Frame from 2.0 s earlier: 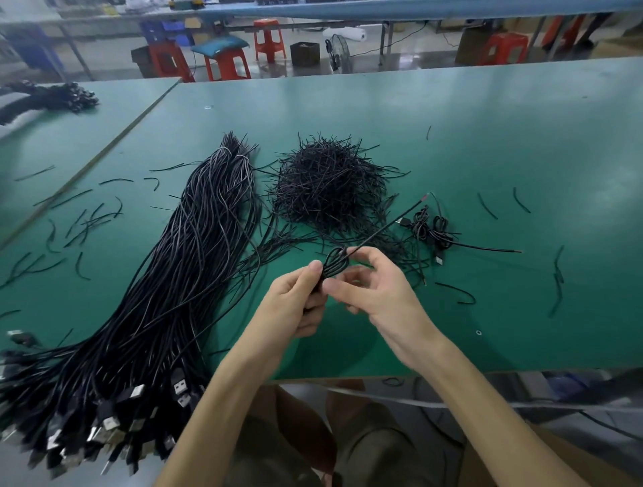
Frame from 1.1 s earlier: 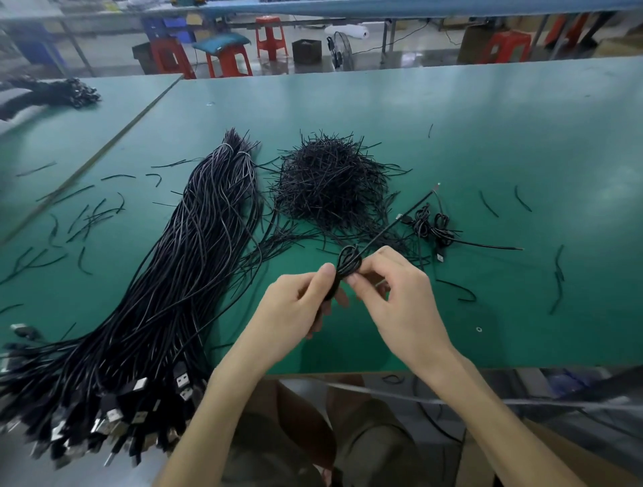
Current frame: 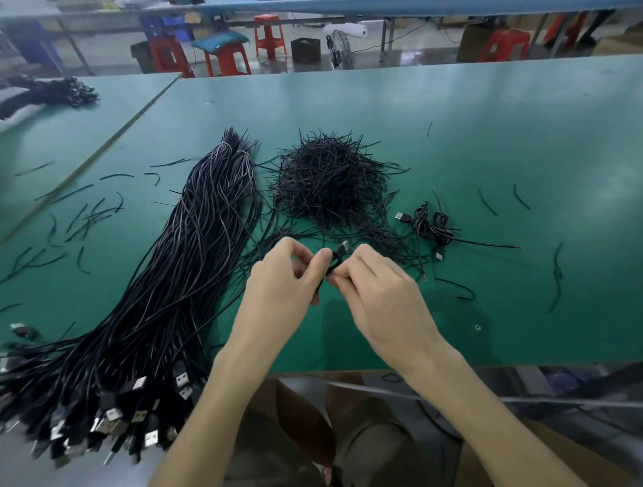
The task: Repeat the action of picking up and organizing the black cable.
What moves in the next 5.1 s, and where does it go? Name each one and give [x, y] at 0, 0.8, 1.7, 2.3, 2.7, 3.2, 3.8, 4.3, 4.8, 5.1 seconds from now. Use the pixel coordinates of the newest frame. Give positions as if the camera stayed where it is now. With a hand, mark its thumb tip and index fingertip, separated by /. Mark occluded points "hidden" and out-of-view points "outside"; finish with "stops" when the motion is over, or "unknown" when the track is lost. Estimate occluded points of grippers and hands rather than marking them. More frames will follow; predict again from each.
black USB cable: [333, 263] [328, 279] [341, 270] [360, 248] [417, 211] [432, 221] [434, 230] stops
black USB cable: hidden hidden hidden hidden hidden [237, 257] [305, 274] [305, 269] [354, 264] [334, 260]
black twist tie: [331, 274] [333, 282] [350, 267] [366, 246] hidden hidden hidden hidden hidden hidden
left hand: [327, 247]/[317, 267] [326, 258]/[317, 276] [326, 275]/[344, 263] [355, 240]/[348, 254] [275, 247]/[282, 241] [233, 253]/[228, 257] [317, 271]/[318, 294] [279, 248]/[309, 272] [304, 261]/[327, 250] [309, 243]/[337, 273]
right hand: [335, 272]/[344, 281] [338, 281]/[344, 287] [349, 269]/[353, 280] [371, 245]/[360, 257] [412, 203]/[417, 220] [431, 224]/[450, 218] [332, 286]/[307, 262] [314, 270]/[307, 281] [351, 269]/[337, 299] [339, 276]/[332, 308]

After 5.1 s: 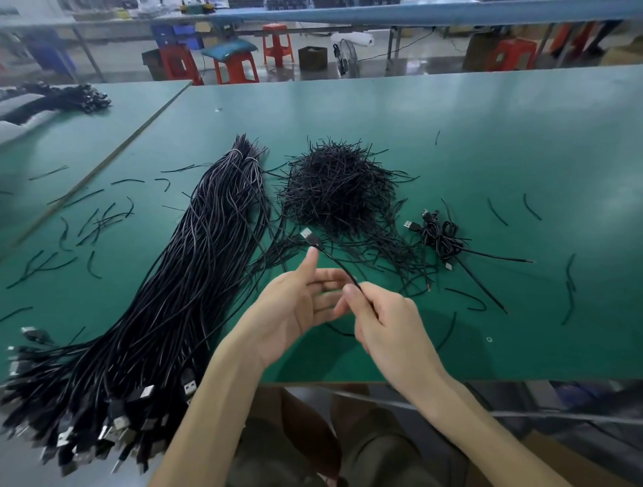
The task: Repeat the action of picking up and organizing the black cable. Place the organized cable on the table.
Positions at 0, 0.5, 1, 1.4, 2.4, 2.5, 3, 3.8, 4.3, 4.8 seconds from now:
black USB cable: [344, 269] [331, 285] [351, 319] [354, 273] [309, 284] [296, 281] [324, 285] [304, 285] [322, 288] [334, 295]
left hand: [319, 252]/[346, 281] [315, 233]/[335, 254] [351, 301]/[325, 347] [333, 278]/[348, 285] [302, 267]/[324, 259] [281, 253]/[312, 244] [327, 288]/[346, 300] [295, 258]/[317, 269] [326, 284]/[345, 294] [328, 294]/[306, 286]
right hand: [349, 286]/[341, 318] [336, 300]/[338, 335] [368, 318]/[390, 322] [370, 269]/[383, 303] [334, 258]/[339, 297] [318, 287]/[335, 322] [345, 250]/[361, 285] [318, 289]/[322, 271] [326, 314]/[327, 278] [332, 312]/[329, 297]

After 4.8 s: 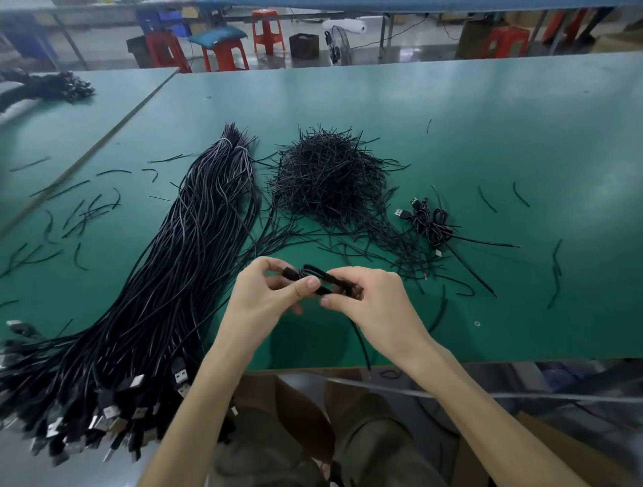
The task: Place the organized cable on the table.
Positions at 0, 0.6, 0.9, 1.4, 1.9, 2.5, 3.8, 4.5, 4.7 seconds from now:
black USB cable: [323, 281] [326, 290] [306, 261] [302, 255] [301, 254] [327, 256] [337, 270] [336, 277] [327, 267]
black twist tie: hidden hidden hidden [380, 252] [363, 247] [335, 275] [345, 274] [346, 281] [338, 279]
left hand: [317, 280]/[296, 274] [322, 279]/[311, 311] [292, 256]/[295, 284] [287, 252]/[300, 277] [287, 252]/[304, 276] [314, 255]/[323, 284] [329, 262]/[341, 296] [338, 289]/[353, 263] [338, 268]/[345, 267]
right hand: [322, 298]/[319, 284] [332, 291]/[321, 285] [353, 262]/[357, 230] [394, 253]/[386, 248] [359, 246]/[367, 239] [334, 279]/[347, 273] [350, 275]/[354, 284] [346, 284]/[345, 290] [343, 283]/[345, 287]

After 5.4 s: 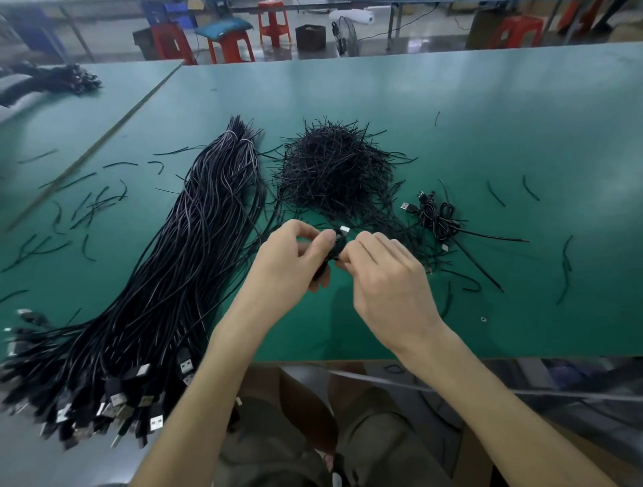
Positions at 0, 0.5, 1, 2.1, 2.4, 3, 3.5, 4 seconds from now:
black USB cable: [441, 219] [441, 219] [441, 219] [441, 219] [441, 219] [441, 219] [436, 208] [461, 210]
black USB cable: [332, 251] [331, 263] [323, 278] [334, 244] [341, 221] [472, 194] [465, 217] [467, 211]
bunch of coiled black cables: [438, 217] [438, 217] [438, 217] [438, 217] [438, 217] [438, 217] [437, 212] [461, 212]
black twist tie: [338, 260] [336, 270] [333, 269] [336, 260] [343, 242] hidden hidden hidden
left hand: [325, 228]/[322, 243] [333, 260]/[330, 266] [320, 249]/[304, 292] [336, 240]/[320, 256] [344, 223]/[336, 242] [229, 240]/[218, 228] [192, 248]/[187, 220] [203, 235]/[201, 232]
right hand: [359, 259]/[355, 266] [349, 272]/[351, 280] [360, 272]/[350, 277] [350, 259]/[352, 269] [355, 242]/[351, 251] [462, 199]/[471, 194] [423, 209]/[452, 186] [451, 211]/[470, 200]

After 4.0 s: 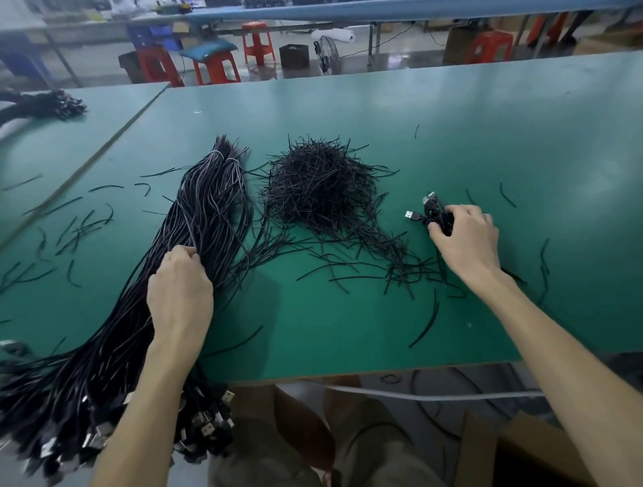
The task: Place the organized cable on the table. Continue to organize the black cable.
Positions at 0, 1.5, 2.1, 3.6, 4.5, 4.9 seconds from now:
black USB cable: [191, 248] [262, 302] [301, 271] [337, 282] [295, 269] [329, 283]
left hand: [190, 256]/[189, 253] [279, 297]/[261, 315] [265, 248]/[288, 241] [341, 288]/[360, 297] [272, 235]/[317, 225] [344, 278]/[342, 334]
right hand: [433, 221]/[451, 210] [271, 318]/[262, 309] [340, 299]/[336, 307] [341, 260]/[365, 303] [327, 249]/[352, 290] [348, 224]/[373, 264]

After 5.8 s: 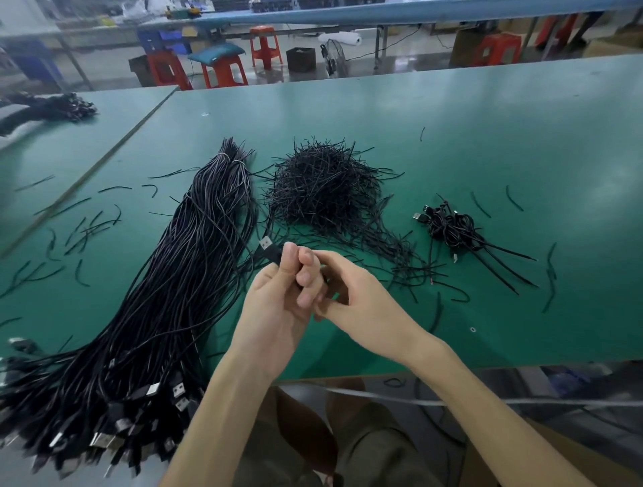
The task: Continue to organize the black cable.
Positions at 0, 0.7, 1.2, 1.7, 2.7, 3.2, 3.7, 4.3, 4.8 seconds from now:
black USB cable: [296, 269] [302, 277] [297, 284] [306, 296] [309, 293] [319, 287] [312, 301] [320, 305] [324, 299]
left hand: [293, 243]/[315, 266] [321, 282]/[329, 298] [309, 286]/[324, 303] [322, 307]/[332, 324] [322, 293]/[329, 308] [321, 296]/[333, 303] [322, 305]/[312, 298] [326, 305]/[319, 325] [318, 296]/[310, 315]
right hand: [310, 299]/[299, 258] [292, 320]/[296, 262] [300, 313]/[295, 274] [310, 320]/[296, 285] [312, 320]/[299, 288] [316, 311]/[311, 276] [334, 304]/[317, 294] [338, 315]/[323, 301] [331, 313]/[325, 274]

